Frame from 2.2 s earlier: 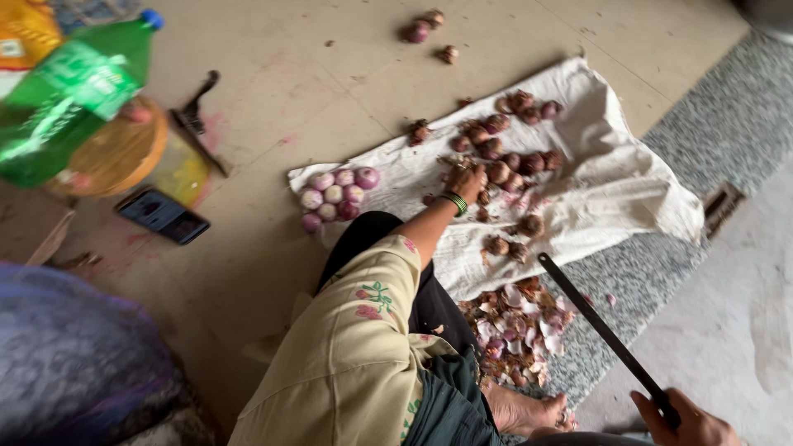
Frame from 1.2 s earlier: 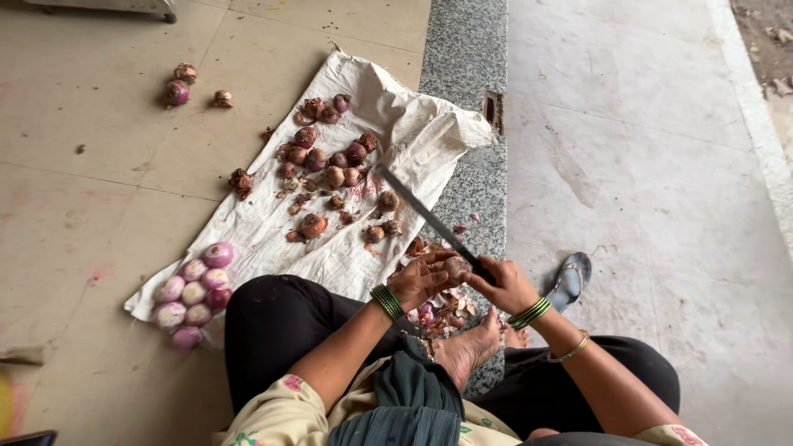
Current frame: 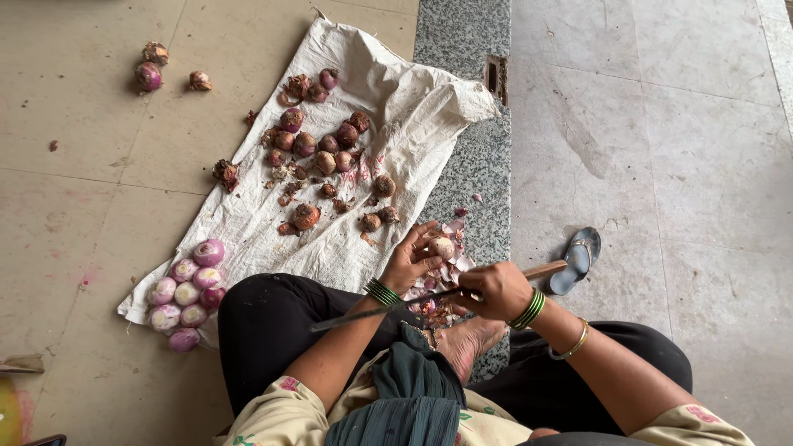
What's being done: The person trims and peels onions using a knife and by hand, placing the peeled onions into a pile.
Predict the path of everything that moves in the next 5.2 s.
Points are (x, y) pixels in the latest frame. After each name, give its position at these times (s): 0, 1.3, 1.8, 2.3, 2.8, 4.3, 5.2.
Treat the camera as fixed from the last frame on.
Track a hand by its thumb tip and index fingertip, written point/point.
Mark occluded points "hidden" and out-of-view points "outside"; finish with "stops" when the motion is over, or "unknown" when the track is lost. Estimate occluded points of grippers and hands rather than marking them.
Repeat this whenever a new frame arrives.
long knife with wooden handle: (444, 294) (448, 257) (464, 270) (450, 251) (453, 250) (454, 272) (460, 248)
small pale pink onion: (441, 248) (443, 255) (450, 254) (450, 261) (458, 260) (453, 251) (458, 264)
left hand: (443, 262)/(444, 229) (443, 273)/(455, 250) (442, 272)/(446, 239) (449, 272)/(455, 246) (447, 267)/(456, 253) (445, 261)/(454, 251) (445, 263)/(462, 258)
right hand: (453, 296)/(473, 295) (462, 274)/(467, 275) (457, 289)/(458, 273) (457, 275)/(469, 273) (464, 272)/(482, 276) (458, 277)/(476, 281) (465, 278)/(474, 268)

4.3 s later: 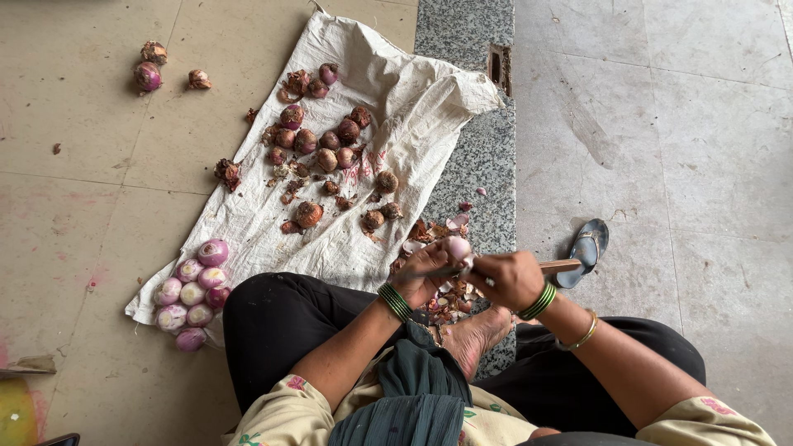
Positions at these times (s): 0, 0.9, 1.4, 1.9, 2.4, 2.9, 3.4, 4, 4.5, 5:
long knife with wooden handle: (458, 269) (463, 245) (455, 271) (456, 253) (455, 250) (456, 258) (464, 252) (465, 241) (465, 239) (442, 285)
left hand: (449, 258)/(458, 247) (449, 260)/(466, 254) (443, 252)/(456, 246) (446, 257)/(452, 244) (451, 271)/(455, 247) (452, 270)/(448, 238) (446, 261)/(449, 232) (454, 268)/(458, 239) (456, 272)/(461, 240) (456, 268)/(453, 240)
right hand: (462, 275)/(480, 278) (469, 275)/(478, 265) (461, 278)/(479, 277) (465, 279)/(474, 270) (465, 267)/(472, 269) (468, 270)/(482, 276) (464, 275)/(472, 265) (469, 260)/(481, 265) (471, 259)/(483, 262) (457, 291)/(464, 288)

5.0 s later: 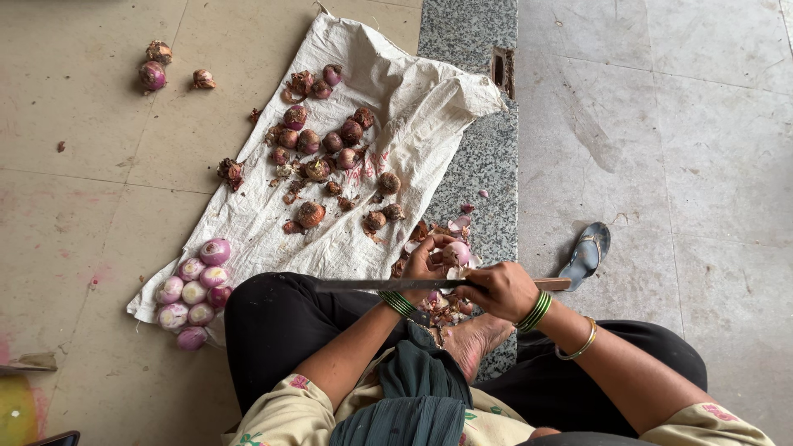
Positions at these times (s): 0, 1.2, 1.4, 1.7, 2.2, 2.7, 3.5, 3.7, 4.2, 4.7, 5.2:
long knife with wooden handle: (444, 285) (461, 247) (453, 255) (458, 250) (451, 300) (465, 241) (449, 266) (463, 245) (465, 238) (453, 250) (455, 289)
small pale pink onion: (456, 254) (458, 260) (455, 256) (456, 259) (450, 247) (459, 256) (441, 247) (443, 246) (457, 250) stops
left hand: (458, 268)/(454, 241) (456, 278)/(460, 247) (457, 280)/(463, 247) (456, 277)/(462, 251) (437, 246)/(451, 242) (448, 262)/(463, 251) (444, 263)/(440, 235) (439, 254)/(440, 229) (450, 263)/(457, 235) (455, 264)/(464, 239) (447, 253)/(454, 236)
right hand: (459, 292)/(466, 288) (465, 278)/(482, 273) (464, 277)/(475, 278) (471, 270)/(474, 276) (464, 311)/(465, 299) (467, 263)/(480, 266) (463, 282)/(474, 279) (475, 265)/(475, 262) (466, 265)/(475, 262) (464, 266)/(473, 269) (464, 297)/(483, 292)

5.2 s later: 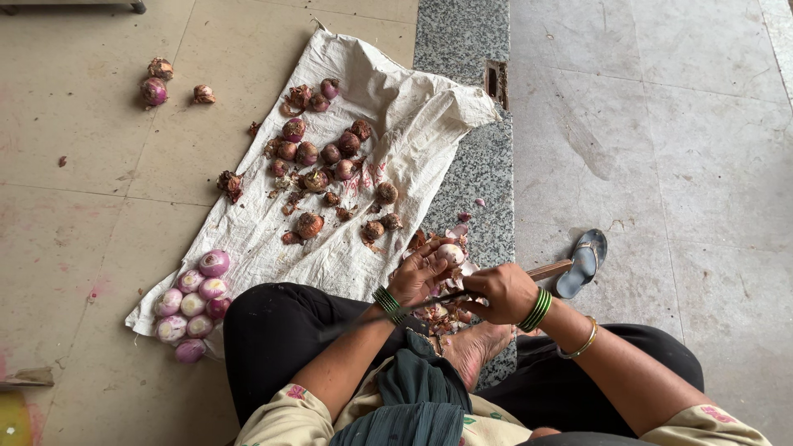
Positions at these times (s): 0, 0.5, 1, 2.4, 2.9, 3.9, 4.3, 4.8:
long knife with wooden handle: (451, 296) (451, 255) (452, 297) (471, 254) (461, 248) (433, 238) (432, 249) (437, 233)
small pale pink onion: (449, 255) (454, 267) (444, 254) (447, 264) (455, 263) (428, 253) (424, 239) (435, 252)
left hand: (442, 261)/(450, 243) (447, 271)/(458, 253) (433, 251)/(449, 251) (435, 251)/(456, 254) (447, 261)/(455, 250) (443, 264)/(434, 241) (419, 234)/(432, 240) (431, 244)/(445, 250)
right hand: (460, 304)/(478, 298) (461, 282)/(479, 275) (458, 298)/(476, 294) (484, 257)/(489, 259) (469, 272)/(478, 274) (448, 255)/(447, 264) (455, 256)/(459, 255) (445, 271)/(445, 232)

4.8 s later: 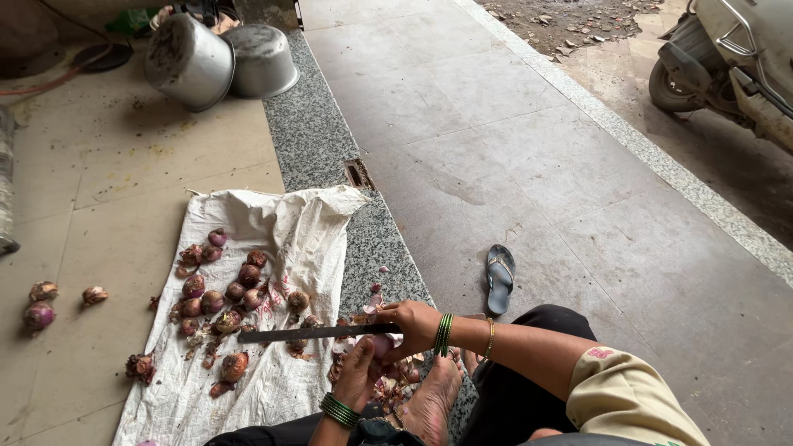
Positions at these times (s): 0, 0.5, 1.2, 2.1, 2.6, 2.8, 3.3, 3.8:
long knife with wooden handle: (365, 330) (375, 300) (361, 310) (434, 300) (441, 300) (442, 305) (447, 311) (449, 313)
small pale pink onion: (378, 346) (382, 320) (374, 326) outside outside outside outside outside
left hand: (367, 341)/(385, 340) (380, 366)/(375, 344) (363, 341)/(370, 327) outside outside outside (192, 357)/(178, 349) (234, 326)/(221, 308)
right hand: (385, 361)/(373, 325) (388, 335)/(377, 293) (380, 342)/(373, 307) (434, 315)/(435, 295) (441, 313)/(439, 296) (443, 318)/(444, 299) (439, 326)/(447, 312) (442, 326)/(455, 316)

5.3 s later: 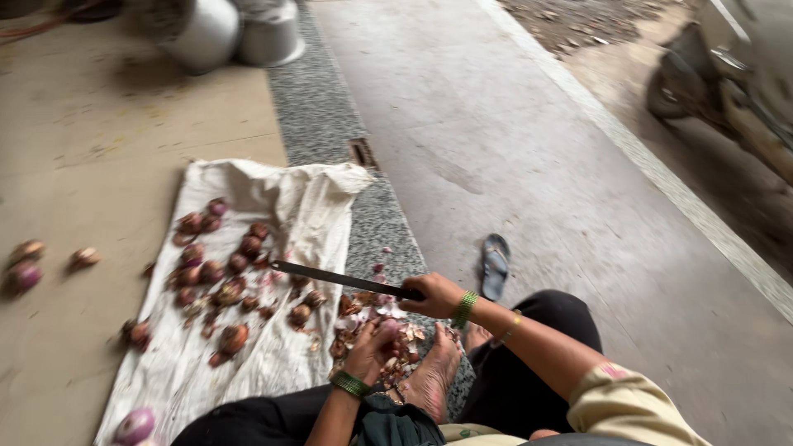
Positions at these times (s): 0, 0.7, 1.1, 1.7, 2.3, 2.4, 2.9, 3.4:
long knife with wooden handle: (394, 291) (369, 313) (367, 314) (364, 332) (362, 323) (367, 323) (389, 278) (383, 304)
reddish-brown unpeeled onion: (388, 331) (378, 333) (380, 336) (384, 348) (371, 346) (371, 344) (368, 345) (367, 335)
left hand: (388, 328)/(392, 320) (372, 335)/(377, 320) (370, 334)/(378, 320) (370, 328)/(394, 348) (371, 351)/(369, 322) (370, 350)/(370, 325) (364, 351)/(372, 332) (361, 341)/(366, 320)
right hand: (400, 306)/(401, 295) (388, 325)/(383, 313) (392, 331)/(386, 314) (395, 341)/(387, 325) (390, 335)/(386, 321) (392, 335)/(388, 322) (399, 296)/(412, 291) (396, 319)/(399, 307)

